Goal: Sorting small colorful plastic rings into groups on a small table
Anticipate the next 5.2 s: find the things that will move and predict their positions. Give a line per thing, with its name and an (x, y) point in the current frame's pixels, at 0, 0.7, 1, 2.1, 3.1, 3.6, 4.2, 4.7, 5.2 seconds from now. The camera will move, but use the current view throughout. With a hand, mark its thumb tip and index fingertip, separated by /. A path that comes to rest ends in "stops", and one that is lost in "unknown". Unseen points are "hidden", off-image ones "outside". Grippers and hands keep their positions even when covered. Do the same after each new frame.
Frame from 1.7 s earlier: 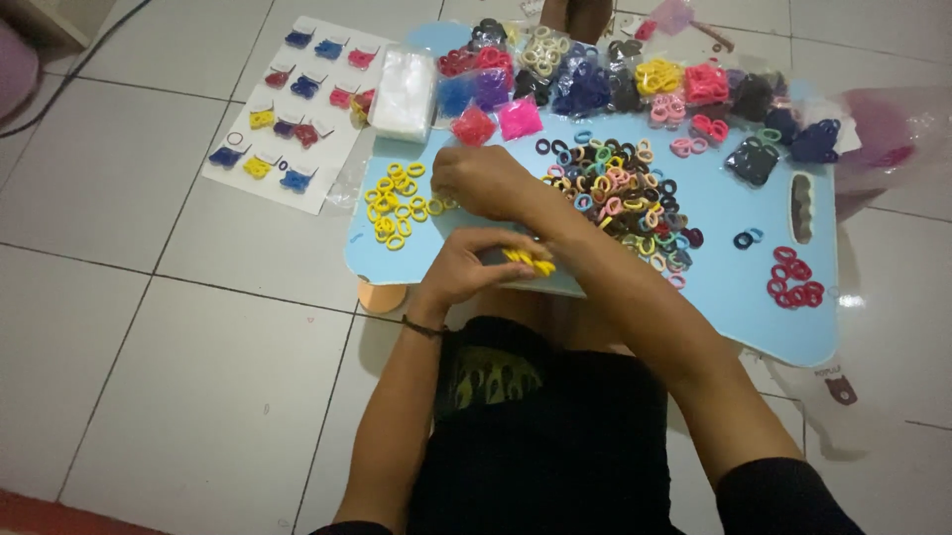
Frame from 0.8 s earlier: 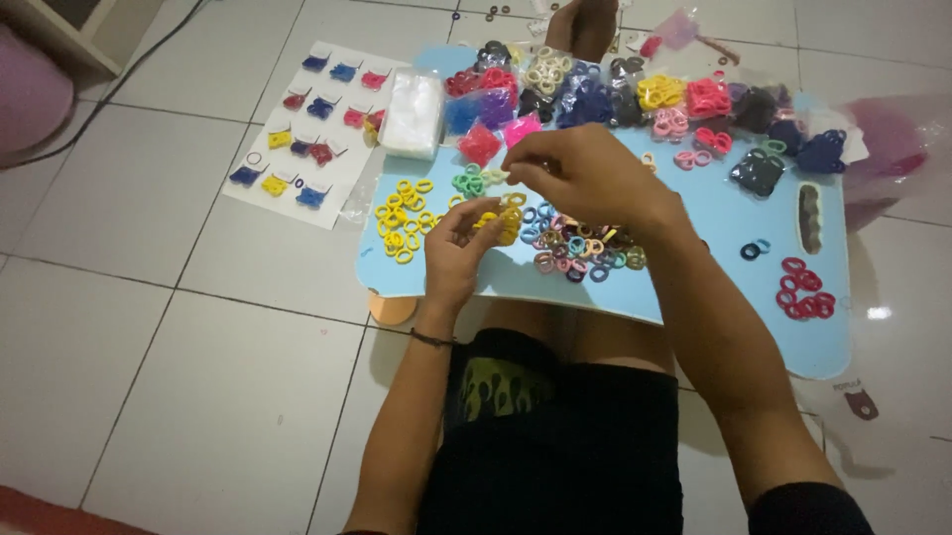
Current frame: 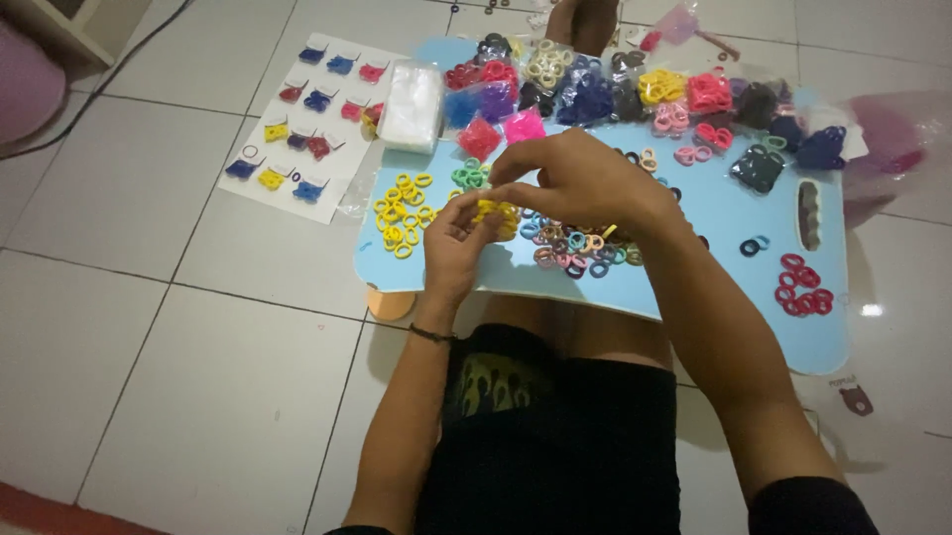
small clear bag of yellow rings: (500, 218) (519, 236) (538, 279) (509, 230) stops
left hand: (499, 217)/(488, 191) (521, 248)/(515, 219) (533, 290)/(540, 264) (514, 233)/(506, 206) (512, 227)/(498, 198) (514, 229)/(498, 196) (520, 236)/(501, 193) stops
right hand: (504, 197)/(495, 188) (540, 103)/(536, 110) (477, 204)/(465, 198) (526, 185)/(507, 188) (522, 213)/(498, 201) (505, 209)/(491, 204) (521, 210)/(508, 203) (539, 215)/(510, 198) (518, 211)/(510, 198)

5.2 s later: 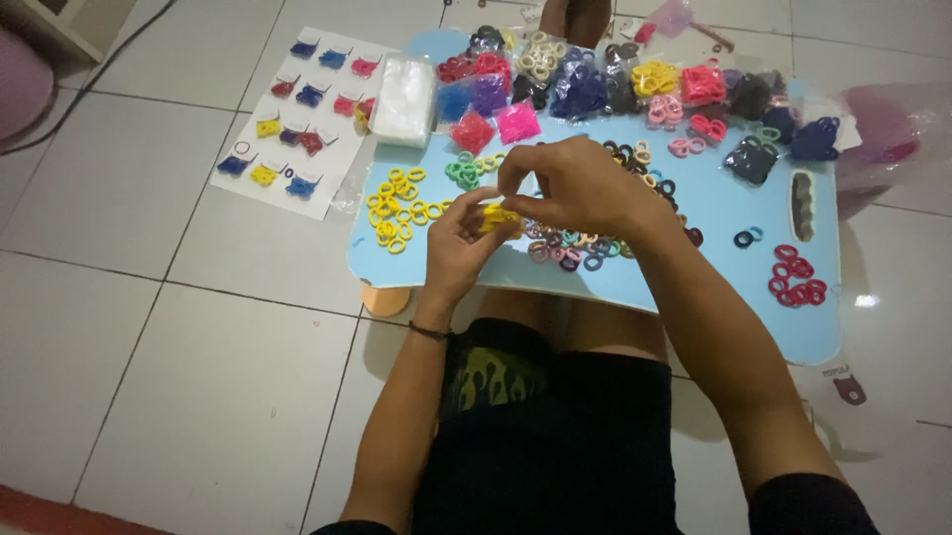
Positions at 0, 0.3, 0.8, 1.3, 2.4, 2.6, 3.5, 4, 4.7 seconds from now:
small clear bag of yellow rings: (501, 221) (497, 217) (504, 222) (537, 270) (499, 212) (498, 217) (495, 221) (493, 213) (503, 218)
yellow ring: (445, 204) (445, 204) (445, 204) (451, 207) (501, 194) hidden hidden hidden hidden
left hand: (517, 230)/(499, 191) (515, 230)/(498, 193) (519, 237)/(507, 203) (532, 285)/(545, 260) (510, 227)/(501, 197) (509, 226)/(497, 196) (501, 222)/(495, 206) (493, 213)/(489, 200) (485, 204)/(490, 197)
right hand: (513, 203)/(504, 190) (523, 211)/(502, 191) (535, 176)/(520, 171) (466, 212)/(457, 201) (506, 177)/(508, 167) (499, 195)/(512, 190) (504, 206)/(503, 193) (506, 210)/(507, 197) (517, 199)/(513, 196)

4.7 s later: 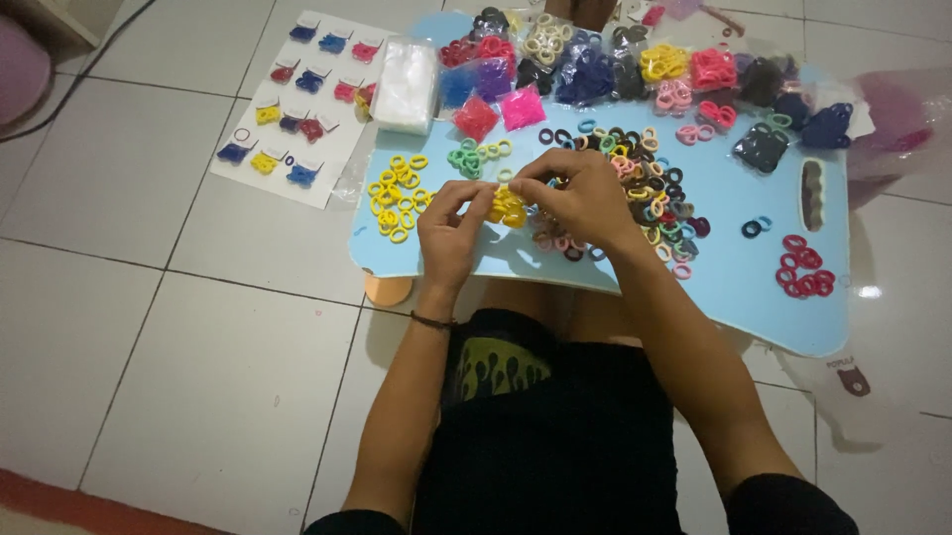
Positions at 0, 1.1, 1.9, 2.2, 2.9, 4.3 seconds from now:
small clear bag of yellow rings: (507, 207) (540, 257) (514, 203) (512, 205) stops
yellow ring: hidden hidden (505, 173) (506, 189) (510, 195) hidden
left hand: (488, 192)/(493, 184) (534, 269)/(532, 238) (515, 215)/(504, 192) stops
right hand: (521, 187)/(517, 184) (443, 210)/(445, 200) (518, 163)/(513, 162) (507, 190)/(517, 179) (519, 196)/(513, 191) (515, 190)/(509, 174)

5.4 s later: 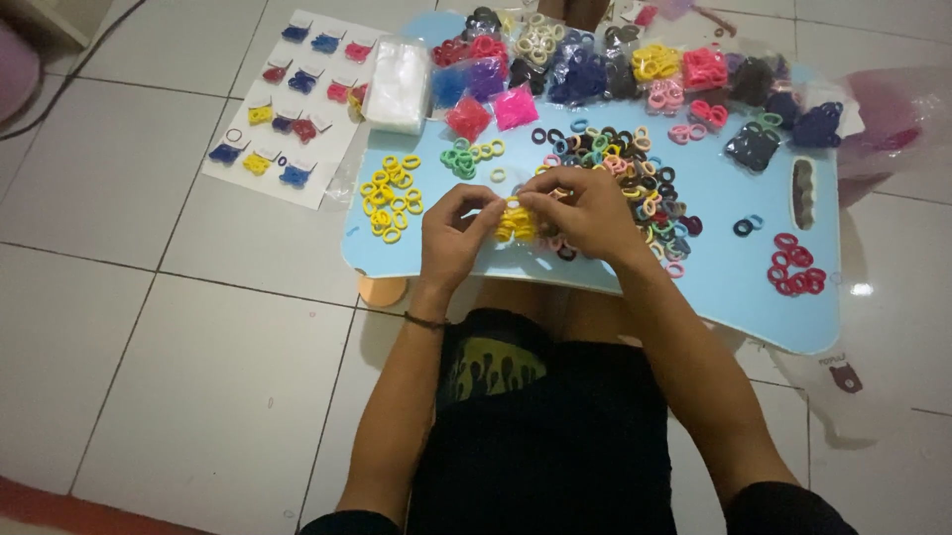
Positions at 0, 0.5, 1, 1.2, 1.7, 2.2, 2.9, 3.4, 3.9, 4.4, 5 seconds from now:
small clear bag of yellow rings: (515, 221) (513, 228) (516, 234) (522, 243) (526, 237) (535, 250) (522, 221) (528, 219) (519, 216) (528, 212) (679, 40)
left hand: (501, 204)/(498, 200) (498, 204)/(499, 198) (500, 209)/(500, 197) (505, 219)/(506, 215) (499, 211)/(508, 197) (520, 227)/(522, 225) (501, 210)/(500, 206) (482, 207)/(482, 202) (509, 214)/(503, 208) (514, 225)/(512, 213) (498, 213)/(496, 195)
right hand: (526, 206)/(524, 197) (526, 211)/(523, 203) (539, 217)/(533, 201) (552, 219)/(542, 217) (548, 224)/(545, 217) (541, 232)/(540, 226) (555, 223)/(563, 196) (544, 218)/(548, 201) (523, 232)/(534, 199) (545, 227)/(554, 170) (693, 44)/(705, 23)

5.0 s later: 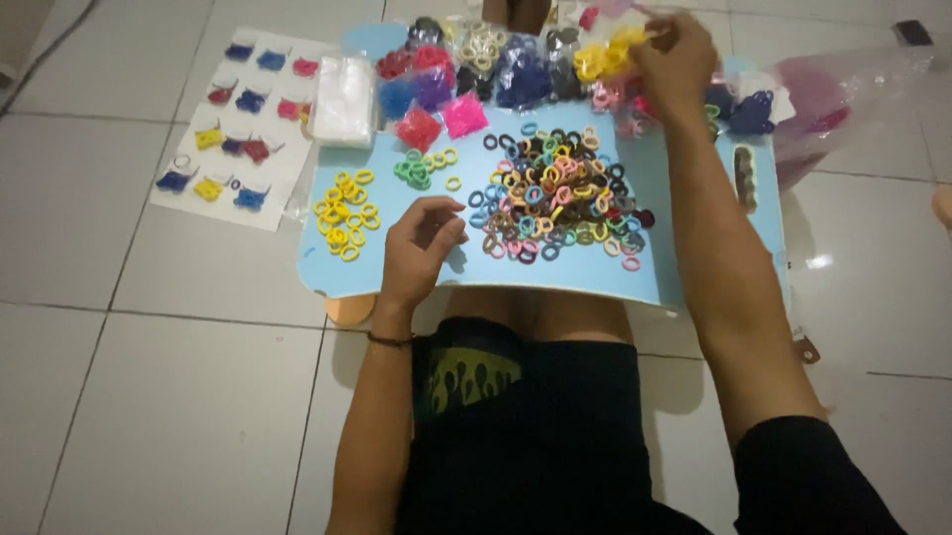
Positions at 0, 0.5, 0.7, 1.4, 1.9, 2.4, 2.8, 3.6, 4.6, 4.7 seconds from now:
small clear bag of yellow rings: (628, 45) (622, 67) stops
left hand: (461, 228)/(458, 210) (461, 229)/(463, 215) (472, 227)/(472, 217) (402, 233)/(381, 189) (393, 220)/(378, 185) (319, 264)/(299, 237) (323, 281)/(322, 254) (340, 250)/(335, 248) (403, 309)/(400, 301) (398, 310)/(398, 295)
right hand: (640, 49)/(650, 28) (640, 135)/(649, 117) (593, 242)/(620, 175) (581, 257)/(609, 178) (580, 260)/(606, 184) (584, 237)/(592, 179) (582, 231)/(586, 176) (581, 239)/(590, 183) (588, 235)/(599, 186) (589, 232)/(603, 183)

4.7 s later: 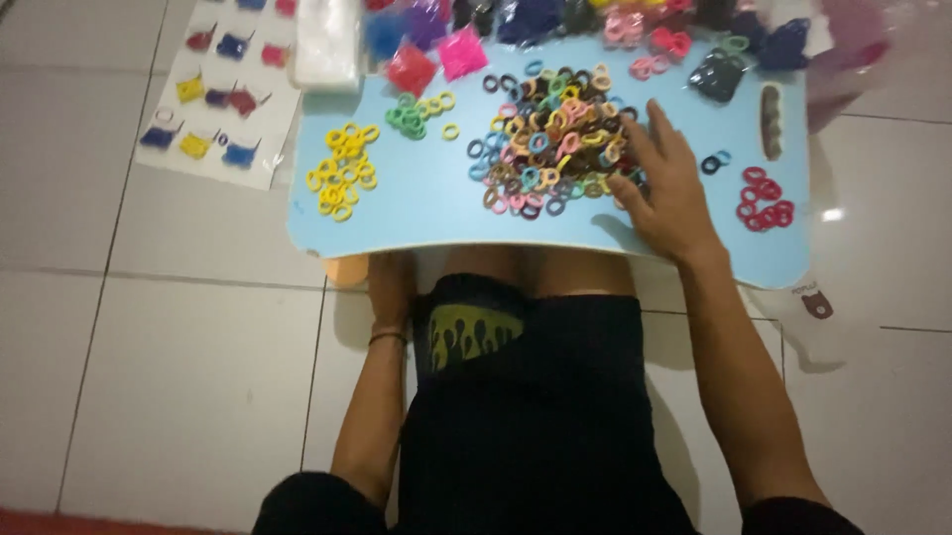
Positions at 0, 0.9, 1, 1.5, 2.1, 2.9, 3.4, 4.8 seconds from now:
empty clear plastic bag: hidden hidden hidden hidden hidden (198, 267) (539, 178) (604, 214)
left hand: (404, 265)/(403, 249) (537, 146)/(534, 111) (455, 138)/(445, 107) (335, 170)/(298, 138) (311, 233)/(293, 212) (190, 285)/(192, 285) (513, 192)/(536, 197) (563, 218)/(570, 227)
right hand: (608, 176)/(624, 117) (614, 182)/(630, 117) (613, 183)/(631, 118) (610, 184)/(627, 121) (616, 188)/(634, 121) (624, 190)/(649, 118) (650, 234)/(668, 159) (646, 208)/(653, 175)

